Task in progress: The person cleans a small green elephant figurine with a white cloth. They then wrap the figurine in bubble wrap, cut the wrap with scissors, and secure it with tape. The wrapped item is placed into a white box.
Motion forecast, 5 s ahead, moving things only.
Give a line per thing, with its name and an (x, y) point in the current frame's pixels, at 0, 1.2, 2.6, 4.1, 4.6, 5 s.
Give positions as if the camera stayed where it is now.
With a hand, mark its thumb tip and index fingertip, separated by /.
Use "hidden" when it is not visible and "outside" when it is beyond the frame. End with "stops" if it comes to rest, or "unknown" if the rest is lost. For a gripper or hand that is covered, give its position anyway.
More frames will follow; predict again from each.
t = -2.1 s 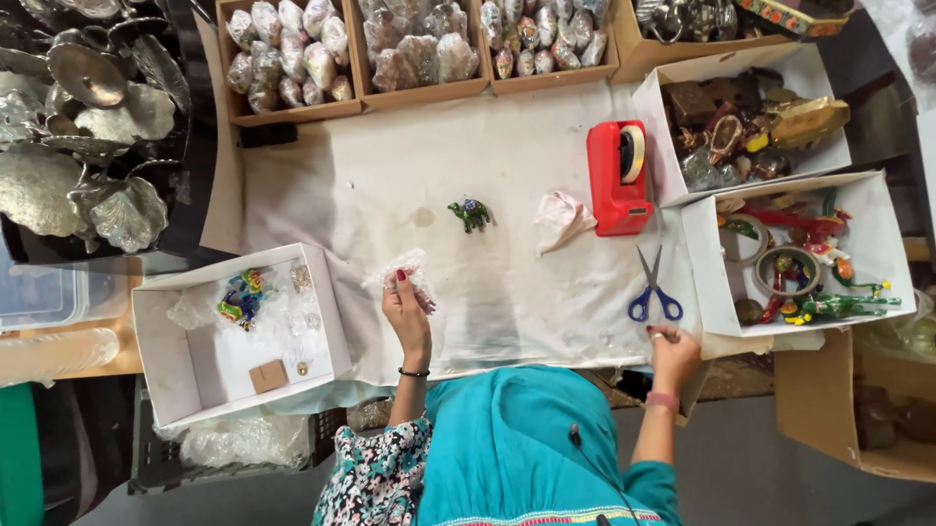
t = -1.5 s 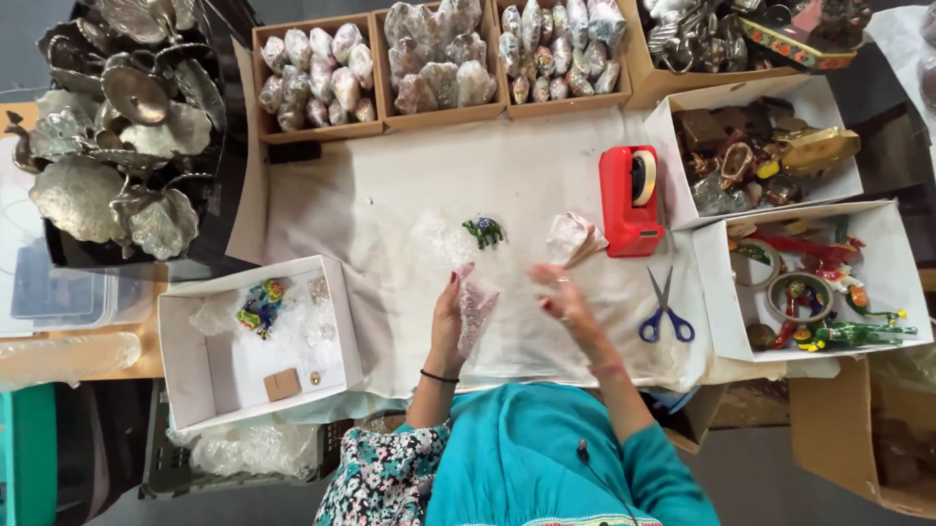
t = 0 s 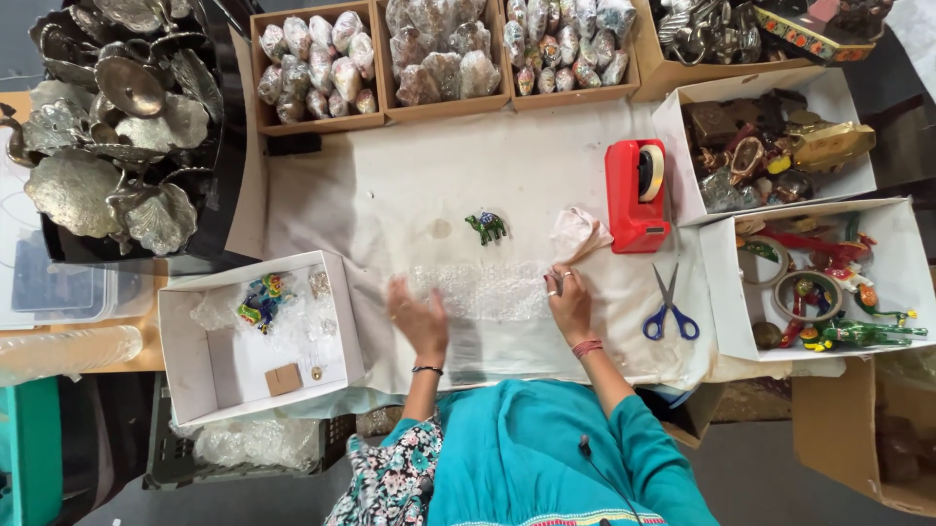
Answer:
small green elephant figurine: (486, 226) (491, 225) (476, 275) (487, 276) stops
clear bubble wrap sheet: (483, 291) (459, 286) (473, 273) (479, 283) (490, 262) (500, 248)
left hand: (434, 287)/(401, 276) (505, 280)/(471, 251) (458, 327)/(422, 301) (459, 343)/(458, 346) (464, 294)/(464, 296) (499, 298)/(496, 265)
right hand: (548, 276)/(555, 267) (489, 241)/(499, 219) (466, 290)/(481, 260) (485, 296)/(493, 264) (490, 289)/(493, 283) (505, 265)/(507, 263)

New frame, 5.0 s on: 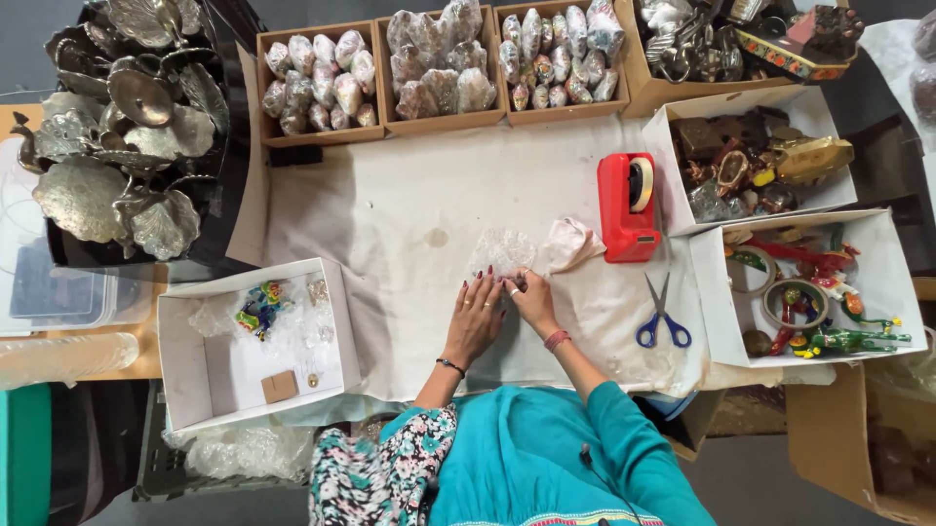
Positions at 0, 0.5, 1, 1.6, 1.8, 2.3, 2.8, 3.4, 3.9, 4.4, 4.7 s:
clear bubble wrap sheet: (502, 263) (504, 263) (503, 262) (499, 256) (500, 257) (500, 267) (498, 274) (490, 307) stops
left hand: (501, 312)/(497, 280) (515, 311)/(502, 274) (515, 311)/(500, 273) (521, 310)/(509, 271) (515, 308)/(512, 272) (497, 292)/(475, 263) (498, 312)/(487, 297) (465, 370)/(476, 361) (466, 370)/(475, 361) (469, 370)/(481, 359) (458, 366)/(464, 358)
right hand: (506, 280)/(509, 278) (509, 270)/(517, 270) (511, 268)/(517, 270) (518, 248)/(524, 252) (522, 249)/(529, 253) (521, 270)/(523, 270) (522, 277)/(513, 282) (505, 289)/(491, 272) (505, 287)/(493, 270) (506, 306)/(495, 284) (509, 325)/(501, 312)

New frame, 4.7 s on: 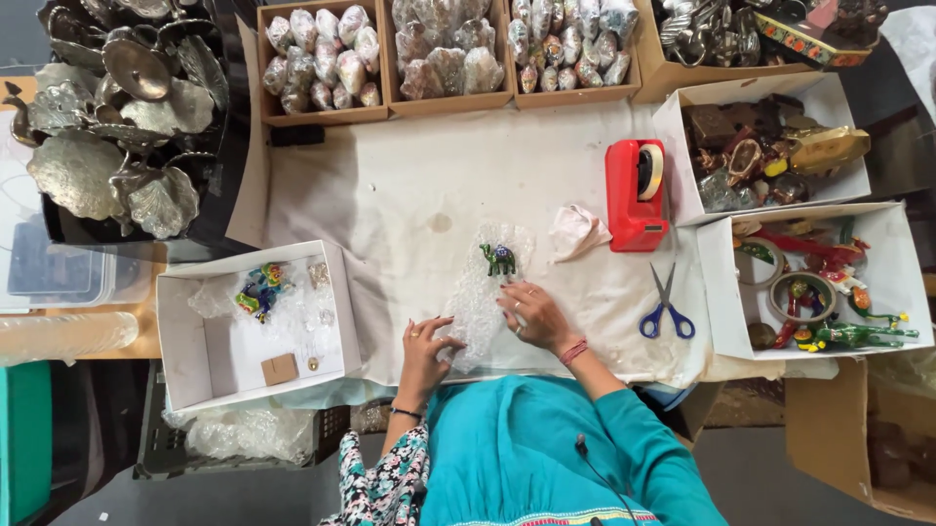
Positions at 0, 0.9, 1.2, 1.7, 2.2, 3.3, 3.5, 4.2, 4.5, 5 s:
small green elephant figurine: (497, 259) (502, 260) (502, 262) (499, 262) (506, 256) (505, 264) (507, 259) (485, 275) (489, 275) (494, 266)
clear bubble wrap sheet: (484, 295) (482, 273) (473, 280) (468, 284) (469, 281) (465, 287) (466, 287) (467, 284) (470, 281) (474, 275)
left hand: (454, 352)/(461, 345) (445, 309)/(446, 289) (497, 317)/(488, 282) (495, 319)/(479, 283) (512, 306)/(501, 266) (511, 306)/(489, 263) (509, 311)/(489, 272) (499, 328)/(488, 298) (493, 333)/(485, 304) (490, 333)/(483, 302)
right hand: (507, 312)/(499, 299) (510, 273)/(495, 259) (519, 264)/(520, 248) (499, 262)/(537, 226) (508, 260)/(525, 248) (504, 264)/(513, 252) (503, 265)/(510, 249) (486, 289)/(472, 275) (489, 297)/(474, 280) (489, 279)/(484, 268)

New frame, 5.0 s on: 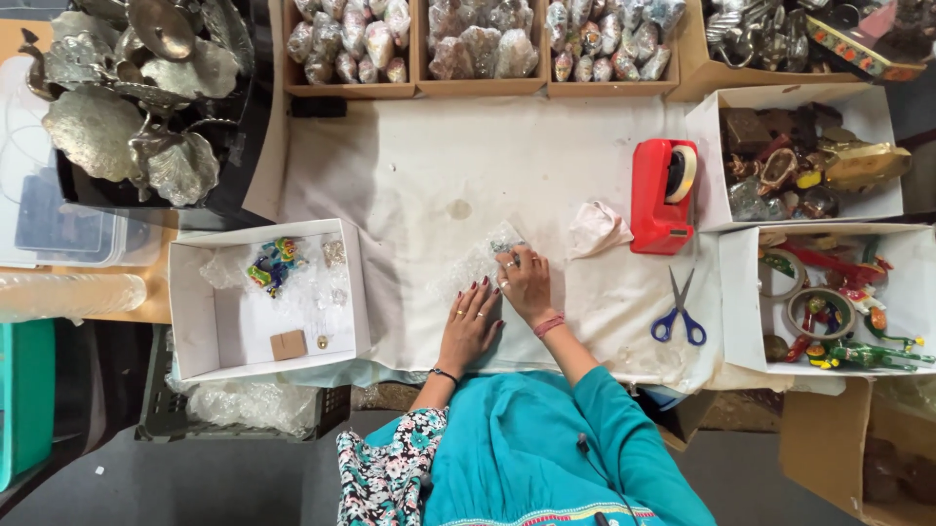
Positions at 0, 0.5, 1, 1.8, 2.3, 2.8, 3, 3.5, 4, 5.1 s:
blue-handled scissors: (679, 310) (679, 310) (679, 310) (679, 310) (680, 307) (521, 302) (516, 323) (503, 313) (498, 304) (496, 298)
left hand: (499, 322)/(494, 290) (496, 321)/(491, 290) (494, 320)/(489, 289) (486, 317)/(485, 295) (456, 309)/(458, 305) (460, 278)/(431, 273) (467, 280)/(440, 278) (474, 280)/(448, 280) stops
right hand: (502, 267)/(498, 255) (501, 283)/(494, 262) (499, 283)/(492, 259) (672, 326)/(699, 327) (666, 332)/(691, 325) (522, 325)/(513, 321) (525, 340)/(514, 346) (521, 322)/(509, 338) (518, 312)/(501, 327) (515, 307)/(502, 318)

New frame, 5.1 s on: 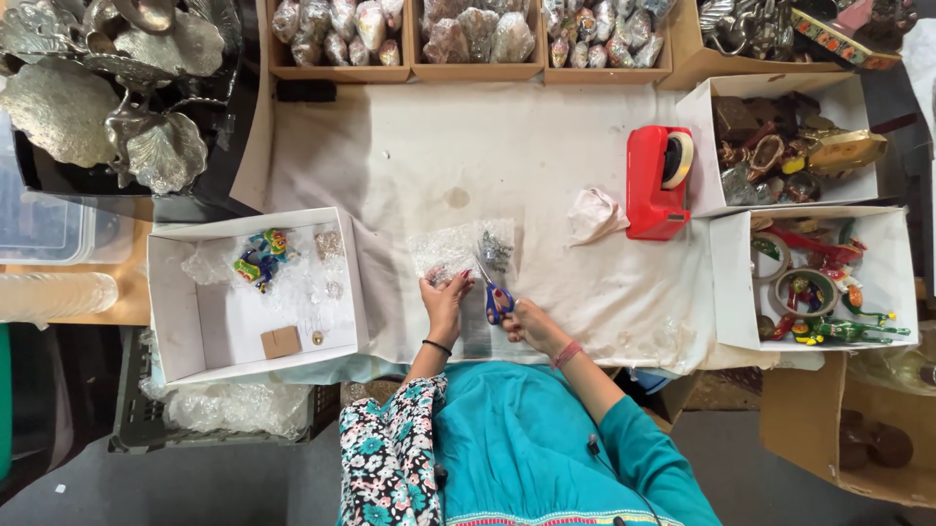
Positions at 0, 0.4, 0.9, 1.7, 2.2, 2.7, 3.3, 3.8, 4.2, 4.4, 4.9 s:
small green elephant figurine: (494, 251) (494, 251) (494, 251) (494, 251) (494, 251) (494, 251) (494, 251) (508, 244) (523, 237) (532, 226) (507, 228)
clear bubble wrap sheet: (462, 251) (459, 250) (456, 249) (489, 240) (489, 240) (489, 240) (489, 240) (496, 238) (498, 244) (506, 232) (497, 235)
blue-handled scissors: (491, 289) (483, 274) (481, 271) (475, 260) (701, 299) (720, 290) (703, 283) stops
small bubble wrap offcut: hidden hidden hidden (432, 259) (285, 263) (316, 234) hidden hidden hidden hidden hidden
left hand: (462, 275)/(441, 268) (462, 275)/(441, 271) (461, 274)/(439, 266) (463, 281)/(444, 274) (286, 289)/(286, 266) (342, 245)/(328, 238) (462, 240)/(453, 235) (481, 244)/(482, 245) (468, 249)/(471, 250) (450, 246)/(438, 245) (503, 237)/(508, 230)
right hand: (509, 298)/(496, 309) (494, 293)/(484, 297) (485, 280)/(485, 295) (484, 284)/(477, 277) (684, 312)/(702, 314) (703, 304)/(720, 311) (530, 260)/(544, 240) (491, 255)/(497, 230) (509, 244)/(511, 232) (526, 224)/(524, 211) (513, 230)/(505, 208)

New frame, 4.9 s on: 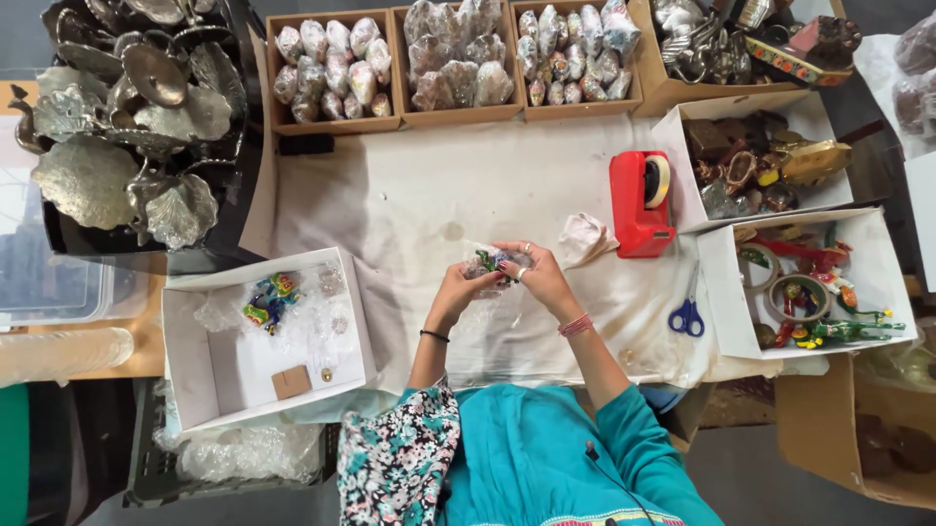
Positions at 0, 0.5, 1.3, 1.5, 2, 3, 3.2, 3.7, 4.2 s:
small green elephant figurine: (493, 264) (492, 267) (499, 263) (496, 264) (496, 275) (504, 279) (503, 280) (487, 276) (494, 276)
left hand: (496, 272)/(500, 265) (492, 275)/(493, 267) (480, 305)/(460, 289) (468, 320)/(465, 280) (472, 335)/(483, 308) (499, 264)/(494, 260) (501, 263)/(493, 262) (470, 249)/(466, 237) (496, 293)/(496, 264)
right hand: (505, 265)/(496, 245) (508, 257)/(502, 257) (510, 269)/(513, 243) (510, 271)/(502, 249) (499, 282)/(506, 265) (513, 267)/(516, 270) (513, 266)/(519, 267) (509, 288)/(496, 263) (513, 280)/(502, 266)

